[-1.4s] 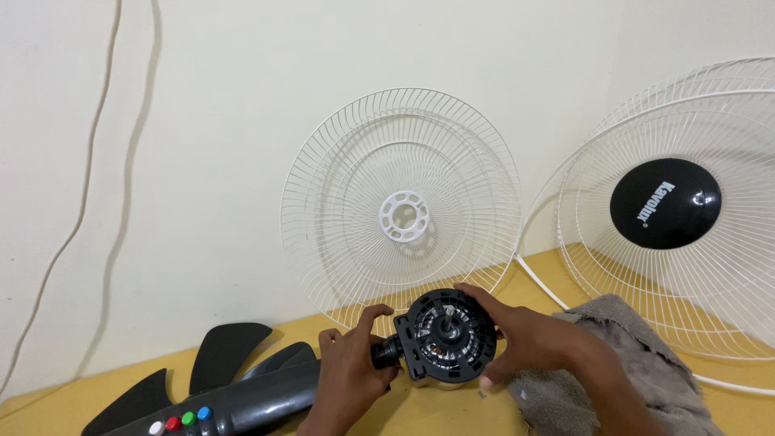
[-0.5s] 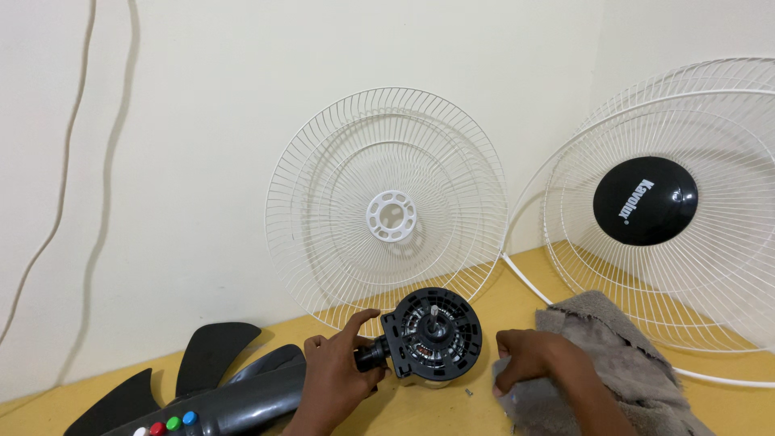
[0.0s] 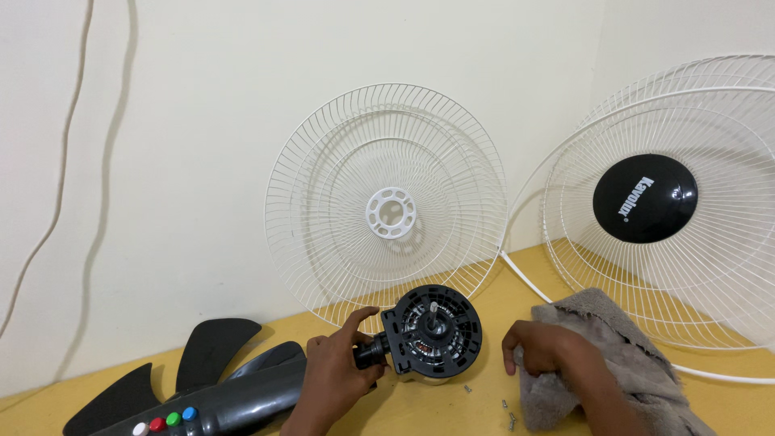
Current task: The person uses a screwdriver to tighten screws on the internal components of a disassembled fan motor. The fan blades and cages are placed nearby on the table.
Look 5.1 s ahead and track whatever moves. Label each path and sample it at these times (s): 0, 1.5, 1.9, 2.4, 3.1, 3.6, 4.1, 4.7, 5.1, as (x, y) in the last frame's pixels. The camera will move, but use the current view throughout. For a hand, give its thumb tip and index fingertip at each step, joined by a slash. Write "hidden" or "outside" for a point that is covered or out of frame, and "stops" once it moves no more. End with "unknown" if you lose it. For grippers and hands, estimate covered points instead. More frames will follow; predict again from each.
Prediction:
black fan motor with stand column: (431, 332) (434, 332) (436, 336) (442, 346) (446, 343) (442, 338) stops
gray cloth: (608, 366) (583, 355) stops
small metal screw: (512, 420) hidden (446, 312) (454, 317) (461, 315) (458, 306) (458, 298) stops
left hand: (385, 374)/(379, 308) (386, 370)/(379, 319) (389, 372)/(377, 343) (396, 371)/(380, 362) (382, 363)/(384, 344) (392, 358)/(380, 342) (392, 359)/(378, 337) (388, 355)/(379, 335) (387, 353)/(379, 329)
right hand: (537, 376)/(515, 370) (485, 312)/(487, 319) (443, 307)/(449, 315) (448, 319)/(462, 329) (456, 320)/(476, 323) (456, 308)/(461, 312) (457, 301)/(464, 307) (458, 301)/(461, 305) (455, 298)/(455, 298)

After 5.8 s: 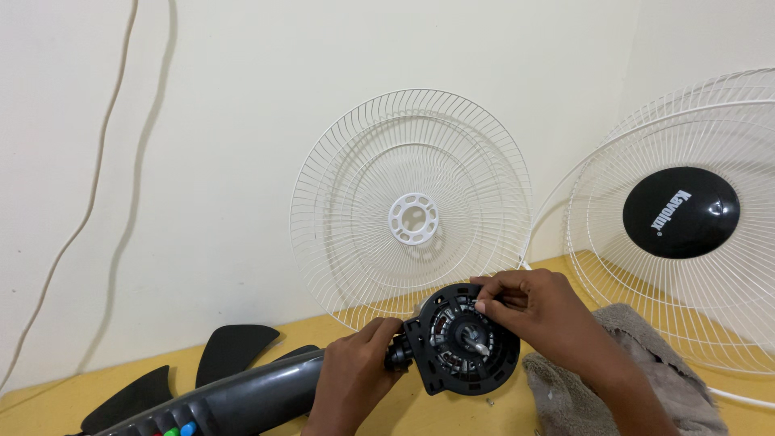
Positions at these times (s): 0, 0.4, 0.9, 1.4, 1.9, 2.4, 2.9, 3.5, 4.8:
small metal screw: (476, 303) (472, 301) (470, 295) (469, 296) (466, 310) (466, 310) (459, 308) (457, 315) (452, 313)
right hand: (474, 304)/(477, 311) (471, 304)/(474, 304) (471, 296)/(474, 292) (472, 298)/(476, 289) (462, 313)/(475, 301) (467, 310)/(469, 304) (460, 307)/(467, 297) (463, 319)/(467, 305) (455, 317)/(458, 303)

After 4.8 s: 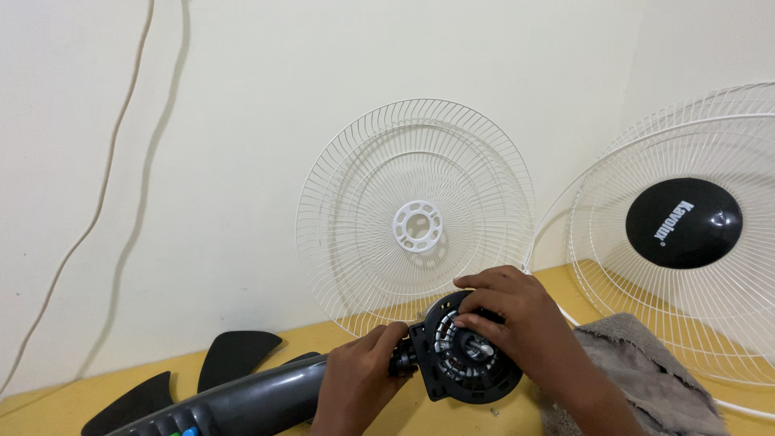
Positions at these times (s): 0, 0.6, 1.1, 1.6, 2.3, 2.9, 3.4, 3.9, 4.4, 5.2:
left hand: (411, 371)/(403, 334) (413, 370)/(395, 335) (409, 366)/(396, 335) (411, 369)/(398, 340) (413, 370)/(400, 344) (415, 379)/(401, 346) (420, 395)/(419, 336) (415, 395)/(413, 326) (422, 433)/(402, 344) (419, 424)/(391, 373)
right hand: (460, 323)/(462, 309) (478, 313)/(461, 287) (470, 313)/(458, 290) (449, 306)/(458, 300) (446, 313)/(458, 302) (451, 319)/(459, 308) (454, 321)/(465, 313) (455, 317)/(463, 316) (453, 318)/(464, 319) (459, 311)/(463, 317)

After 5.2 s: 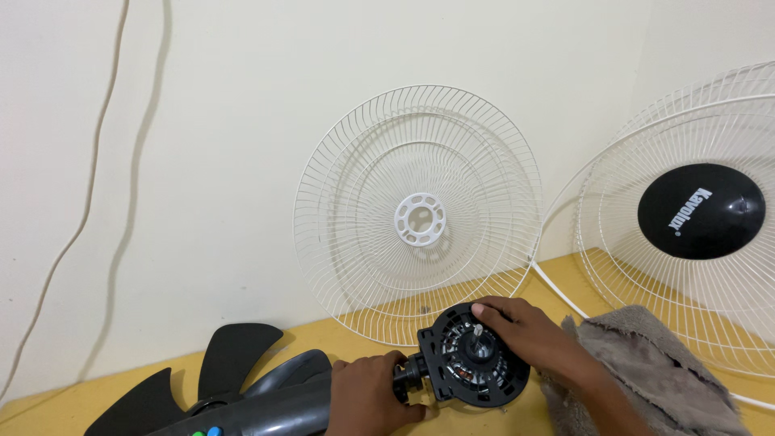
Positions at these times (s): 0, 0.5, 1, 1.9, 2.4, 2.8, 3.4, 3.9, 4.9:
left hand: (432, 419)/(401, 367) (424, 403)/(403, 370) (427, 399)/(408, 367) (403, 375)/(409, 323) (417, 380)/(417, 318) (412, 381)/(417, 323) stops
right hand: (471, 305)/(474, 309) (463, 425)/(471, 425) (515, 421)/(513, 390) (510, 280)/(503, 290) (480, 305)/(489, 295) (477, 336)/(492, 308) (480, 328)/(492, 303) stops

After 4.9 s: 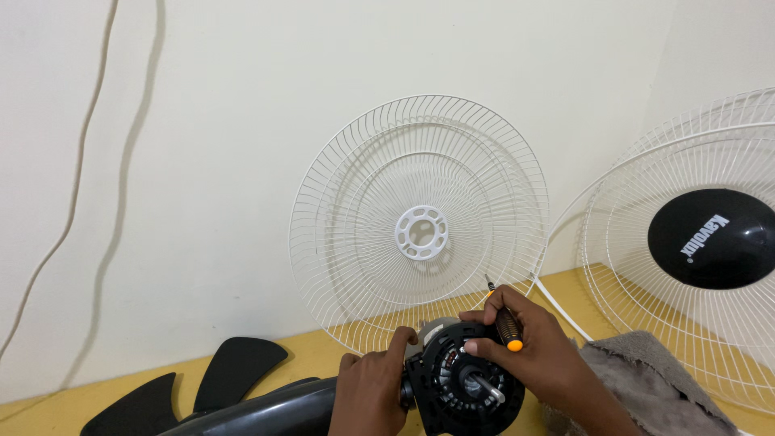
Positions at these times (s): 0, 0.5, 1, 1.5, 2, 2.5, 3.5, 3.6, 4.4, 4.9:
orange and black screwdriver: (505, 320) (506, 318) (508, 318) (507, 316) (506, 313) (513, 311) (541, 284) (544, 284) (512, 326) (491, 334)
right hand: (470, 346)/(491, 325) (472, 341)/(491, 324) (470, 350)/(489, 318) (468, 345)/(485, 315) (472, 340)/(492, 319) (474, 333)/(498, 315) (527, 293)/(515, 283) (531, 294)/(515, 282) (487, 334)/(498, 328) (479, 352)/(486, 329)

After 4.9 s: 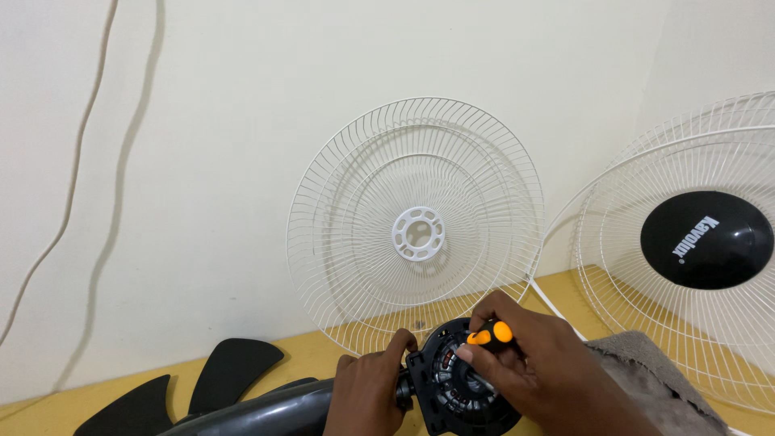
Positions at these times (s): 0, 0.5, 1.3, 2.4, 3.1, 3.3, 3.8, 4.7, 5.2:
black fan motor with stand column: (466, 375) (467, 373) (463, 373) (465, 369) (468, 368) (468, 368) (468, 365) stops
orange and black screwdriver: (487, 335) (488, 332) (484, 332) (492, 341) (497, 329) (499, 326) (501, 336) (513, 323) (506, 331)
small metal screw: (463, 345) (462, 344) (458, 341) (460, 339) (461, 333) (460, 333) (461, 332) (459, 324) (455, 324)
left hand: (404, 402)/(412, 349) (406, 399)/(407, 347) (411, 399)/(410, 344) (406, 393)/(401, 344) (420, 405)/(401, 350) (418, 401)/(399, 350) (415, 397)/(398, 362) (418, 389)/(397, 341) (419, 386)/(395, 344)
right hand: (475, 353)/(482, 330) (485, 351)/(483, 307) (485, 349)/(489, 314) (492, 357)/(485, 323) (481, 341)/(479, 320) (485, 342)/(482, 321) (489, 353)/(478, 328) (497, 339)/(492, 326) (495, 345)/(487, 334)

